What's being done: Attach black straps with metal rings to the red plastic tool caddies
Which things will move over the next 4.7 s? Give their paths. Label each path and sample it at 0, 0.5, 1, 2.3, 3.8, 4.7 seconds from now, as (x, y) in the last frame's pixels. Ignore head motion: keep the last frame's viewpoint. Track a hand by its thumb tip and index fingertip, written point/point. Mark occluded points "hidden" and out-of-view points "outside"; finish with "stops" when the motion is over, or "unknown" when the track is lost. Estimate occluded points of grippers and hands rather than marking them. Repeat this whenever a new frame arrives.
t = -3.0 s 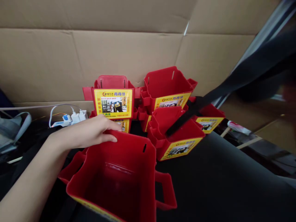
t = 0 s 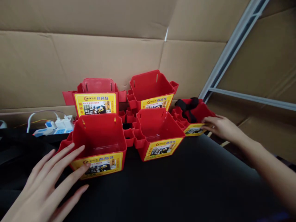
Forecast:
black strap with metal rings: (187, 108) (159, 132) (129, 158) (114, 135) (111, 144) (110, 142)

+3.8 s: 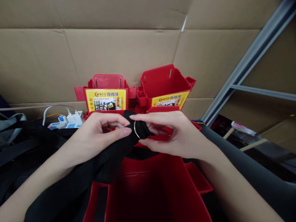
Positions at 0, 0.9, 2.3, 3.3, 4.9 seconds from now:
black strap with metal rings: (123, 142) (122, 140) (127, 143) (160, 123) (148, 125)
left hand: (133, 129)/(134, 132) (133, 126)/(132, 128) (126, 129)/(133, 122) (126, 117)/(126, 114) (113, 102)/(111, 105)
right hand: (143, 139)/(132, 119) (144, 132)/(141, 132) (148, 138)/(136, 137) (185, 146)/(158, 113) unknown

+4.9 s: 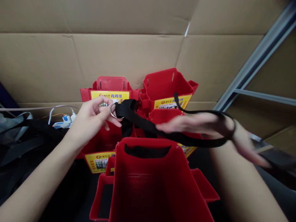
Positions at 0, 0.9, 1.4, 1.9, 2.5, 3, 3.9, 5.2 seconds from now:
red plastic tool caddy with yellow label: (154, 185) (154, 185) (154, 185) (154, 185) (154, 185) (154, 185) (154, 185) (132, 182)
black strap with metal rings: (150, 128) (132, 112) (120, 113) (93, 102) (127, 110) (149, 130) (137, 109) (114, 109)
left hand: (117, 104)/(115, 107) (119, 108)/(115, 104) (91, 99)/(93, 98) (68, 93)/(61, 91) (108, 100)/(106, 101) (87, 91)/(85, 94) (112, 101)/(107, 105) (114, 104)/(111, 103)

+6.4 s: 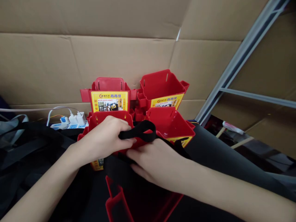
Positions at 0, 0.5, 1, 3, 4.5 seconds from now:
red plastic tool caddy with yellow label: (143, 188) (144, 179) stops
black strap with metal rings: (136, 134) (173, 140) (159, 136) (117, 118) (105, 102)
left hand: (134, 139)/(130, 142) (135, 140)/(131, 143) (131, 140)/(123, 143) (100, 101)/(96, 106) (92, 95)/(87, 102)

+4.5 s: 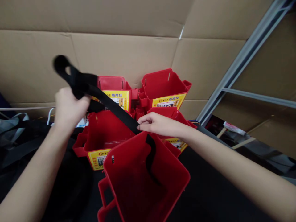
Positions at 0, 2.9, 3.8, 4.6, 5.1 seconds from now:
left hand: (93, 95)/(88, 101) (98, 166)/(107, 142) (117, 183)/(129, 179) (129, 197)/(141, 177) unknown
right hand: (138, 128)/(148, 131) (206, 76)/(205, 62) (154, 159)/(142, 153) (147, 183)/(135, 164) unknown

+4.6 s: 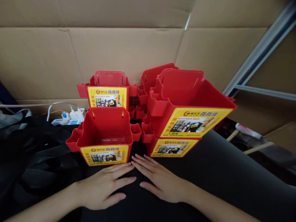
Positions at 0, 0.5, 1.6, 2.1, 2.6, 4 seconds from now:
red plastic tool caddy with yellow label: (189, 105) (189, 105) (189, 105) (169, 135) (143, 175) (129, 164)

